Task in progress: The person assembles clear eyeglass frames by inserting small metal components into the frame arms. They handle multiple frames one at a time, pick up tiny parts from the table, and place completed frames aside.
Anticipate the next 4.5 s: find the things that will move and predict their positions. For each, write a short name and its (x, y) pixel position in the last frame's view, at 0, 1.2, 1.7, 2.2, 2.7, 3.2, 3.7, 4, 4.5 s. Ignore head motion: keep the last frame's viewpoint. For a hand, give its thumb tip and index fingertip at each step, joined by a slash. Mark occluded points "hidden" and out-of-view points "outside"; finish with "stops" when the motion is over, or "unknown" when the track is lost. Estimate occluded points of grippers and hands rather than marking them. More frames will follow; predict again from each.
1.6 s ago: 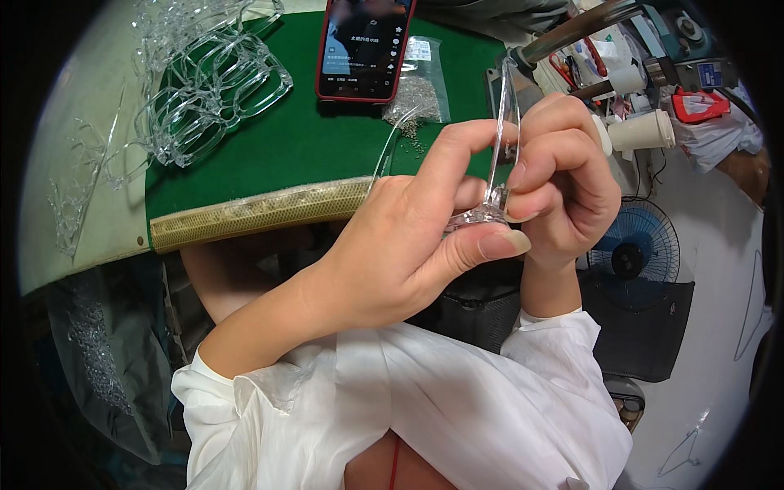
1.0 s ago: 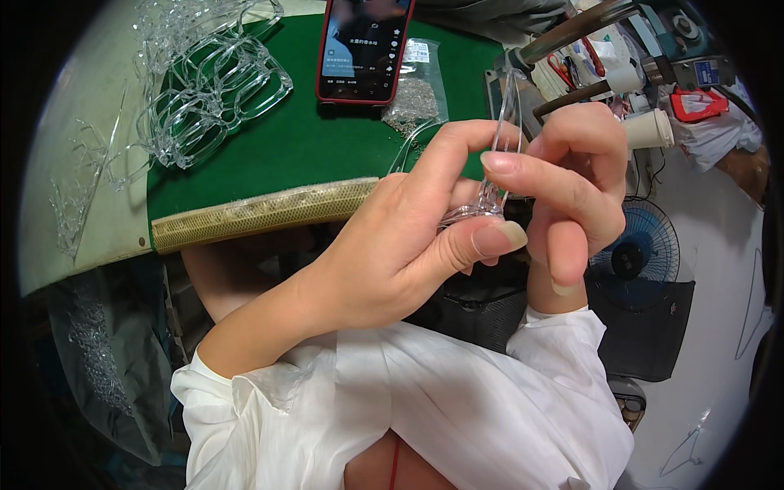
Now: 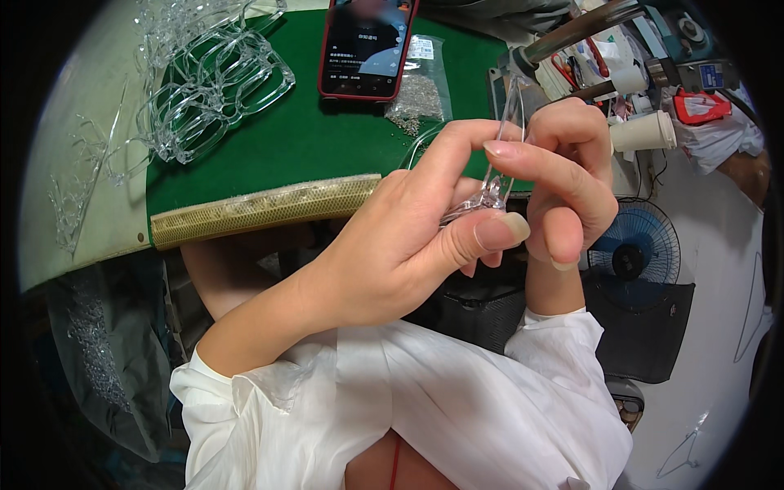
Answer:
left hand: (519, 223)/(505, 133) (523, 226)/(509, 139) (523, 222)/(507, 142) (519, 222)/(503, 135) (525, 223)/(503, 139) (519, 221)/(504, 137) (523, 223)/(501, 136) (521, 220)/(503, 138) (530, 248)/(518, 162)
right hand: (562, 292)/(493, 145) (557, 285)/(490, 145) (559, 289)/(489, 155) (550, 278)/(498, 141) (556, 283)/(496, 149) (553, 279)/(498, 150) (515, 267)/(495, 143) (510, 257)/(495, 151) (503, 235)/(519, 175)

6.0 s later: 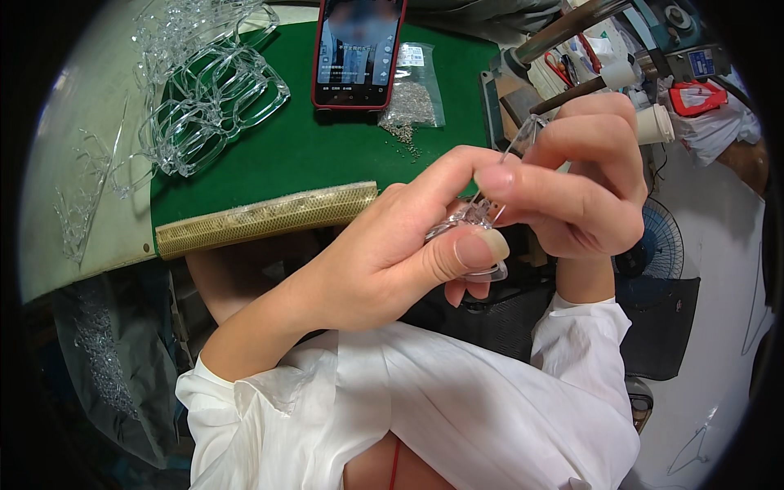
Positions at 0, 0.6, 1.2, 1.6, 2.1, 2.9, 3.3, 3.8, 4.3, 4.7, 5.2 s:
clear eyeglass frame: (469, 217) (469, 215) (477, 199) (492, 214) (490, 217) (496, 163) (565, 116) (590, 84) (600, 87) (319, 189) (86, 198)
left hand: (513, 239)/(505, 167) (511, 239)/(502, 168) (527, 226)/(499, 137) (546, 232)/(523, 155) (549, 236)/(518, 159) (547, 185)/(506, 84) (560, 141)/(544, 130) (597, 113)/(574, 109) (597, 114)/(576, 113) (343, 198)/(364, 172) (72, 257)/(90, 243)
right hand: (491, 235)/(488, 164) (486, 236)/(480, 165) (530, 213)/(543, 155) (563, 297)/(516, 174) (572, 301)/(510, 167) (532, 178)/(512, 148) (618, 119)/(593, 106) (643, 89)/(636, 73) (749, 163)/(745, 159) (608, 143)/(623, 131) (541, 143)/(547, 132)

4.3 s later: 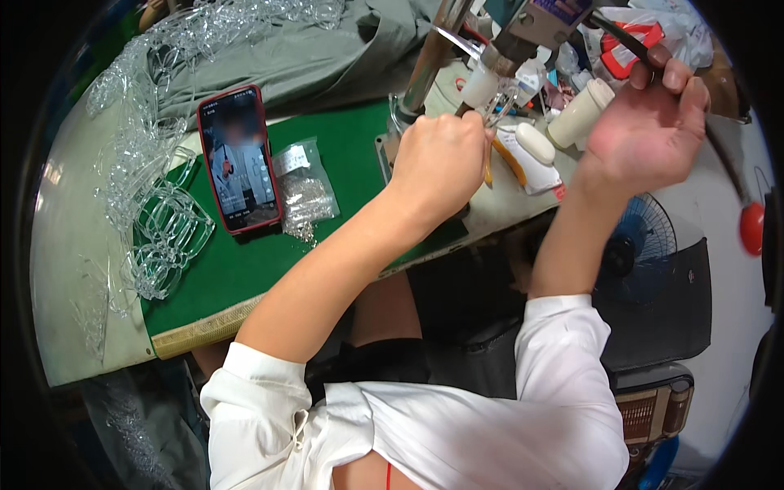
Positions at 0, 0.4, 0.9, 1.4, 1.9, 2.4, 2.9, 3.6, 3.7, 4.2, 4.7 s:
clear eyeglass frame: (496, 100) (225, 312) (97, 310) (97, 310) hidden hidden hidden hidden hidden hidden hidden
clear eyeglass frame: hidden hidden hidden hidden (106, 183) (150, 343) (233, 361) (269, 349) (307, 327) (332, 325) (334, 327)
left hand: (490, 137)/(467, 147) (228, 323)/(238, 301) (94, 356)/(108, 345) (152, 225)/(133, 236) (78, 170)/(89, 161) (158, 368)/(159, 285) (261, 368)/(215, 286) (300, 361)/(244, 260) (329, 343)/(291, 249) (357, 340)/(328, 251) (360, 344)/(331, 255)
right hand: (694, 97)/(688, 94) (518, 161)/(533, 139) (433, 198)/(432, 185) (413, 229)/(408, 222) (349, 246)/(342, 235) (352, 242)/(337, 236) (349, 253)/(347, 245) (346, 245)/(354, 245) (333, 274)/(350, 262) (334, 314)/(343, 288) (337, 320)/(351, 289)

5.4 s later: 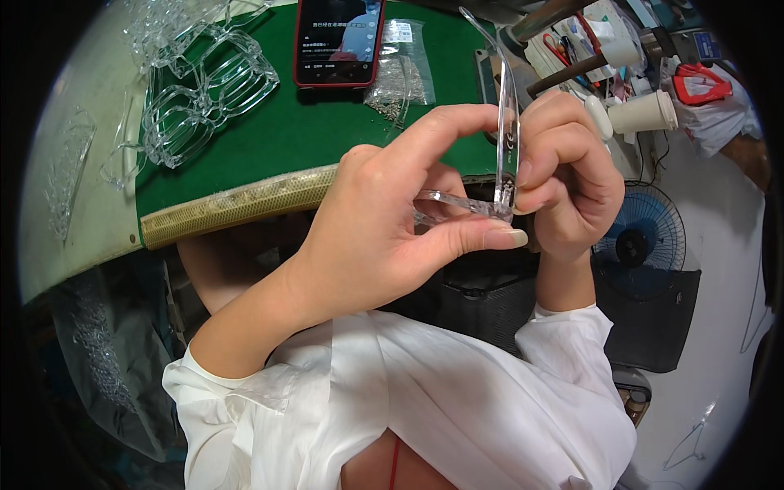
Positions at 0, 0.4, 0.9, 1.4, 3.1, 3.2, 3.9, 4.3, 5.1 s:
clear eyeglass frame: (469, 206) (479, 203) (483, 204) (496, 191) (608, 68) (609, 63) (328, 112) (154, 279) (212, 218)
left hand: (490, 236)/(489, 125) (504, 243)/(498, 124) (502, 237)/(508, 122) (512, 230)/(517, 123) (597, 86)/(597, 81) (595, 85)/(596, 80) (236, 154)/(277, 46) (79, 242)/(107, 180) (142, 257)/(211, 103)
right hand: (503, 197)/(517, 167) (518, 208)/(529, 171) (523, 208)/(552, 150) (527, 191)/(546, 162) (756, 179)/(754, 161) (757, 177)/(755, 161) (589, 1)/outside (501, 114)/(498, 103) (405, 138)/(414, 134)

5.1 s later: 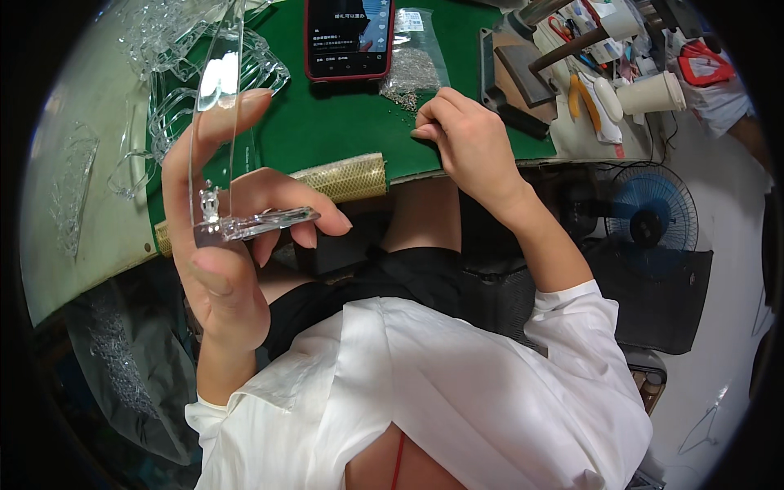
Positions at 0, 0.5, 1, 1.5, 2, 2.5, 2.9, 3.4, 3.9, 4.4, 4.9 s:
clear eyeglass frame: (239, 223) (456, 185) (503, 186) (502, 186) (500, 191) (504, 186) (504, 178) (507, 176) (513, 168) (577, 76) (601, 36)
left hand: (173, 276)/(224, 103) (505, 224)/(447, 76) (535, 215)/(502, 91) (537, 212)/(500, 96) (542, 217)/(500, 101) (539, 210)/(498, 101) (546, 203)/(504, 92) (555, 191)/(515, 103) (561, 183)/(511, 81) (566, 100)/(545, 88) (597, 62)/(573, 58)
right hand: (422, 127)/(430, 123) (525, 112)/(519, 110) (523, 168)/(535, 136) (520, 167)/(532, 135) (518, 166)/(534, 139) (521, 179)/(535, 145) (520, 179)/(540, 135) (534, 188)/(527, 118) (558, 144)/(567, 93) (608, 76)/(596, 63) (645, 42)/(640, 34)

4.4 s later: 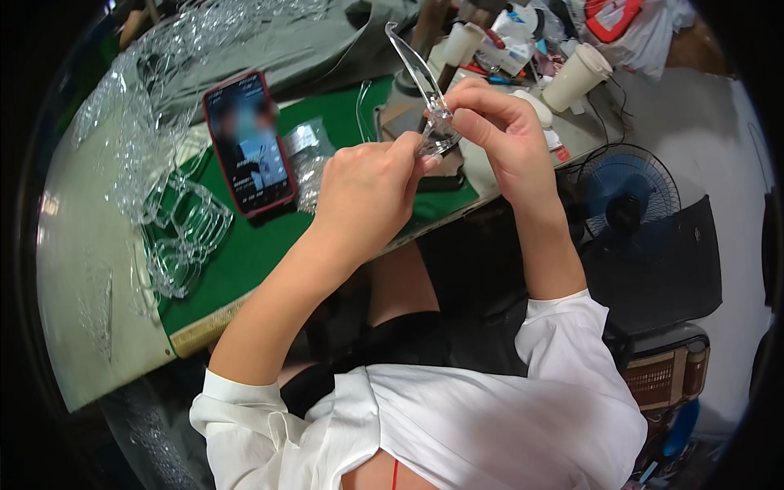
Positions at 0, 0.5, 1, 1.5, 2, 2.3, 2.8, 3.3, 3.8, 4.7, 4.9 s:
clear eyeglass frame: (435, 129) (467, 61) (474, 63) (161, 360) (93, 306) (93, 306) hidden hidden hidden hidden hidden
clear eyeglass frame: hidden hidden hidden hidden hidden (140, 240) (109, 247) (136, 301) (188, 314) (190, 317) (214, 305)
left hand: (431, 159)/(410, 157) (465, 93)/(440, 105) (468, 89)/(449, 99) (163, 354)/(177, 341) (101, 338)/(114, 328) (135, 254)/(132, 249) (82, 205)/(102, 217) (150, 374)/(132, 260) (162, 325)/(168, 235) (106, 339)/(177, 223) (116, 343)/(164, 220)
right hand: (448, 118)/(436, 110) (502, 40)/(498, 34) (647, 36)/(657, 19) (492, 149)/(503, 127) (422, 175)/(421, 166) (419, 187)/(416, 179) (369, 217)/(362, 210) (363, 230)/(352, 227) (357, 226)/(352, 219) (351, 231)/(356, 223) (348, 229)/(353, 223)

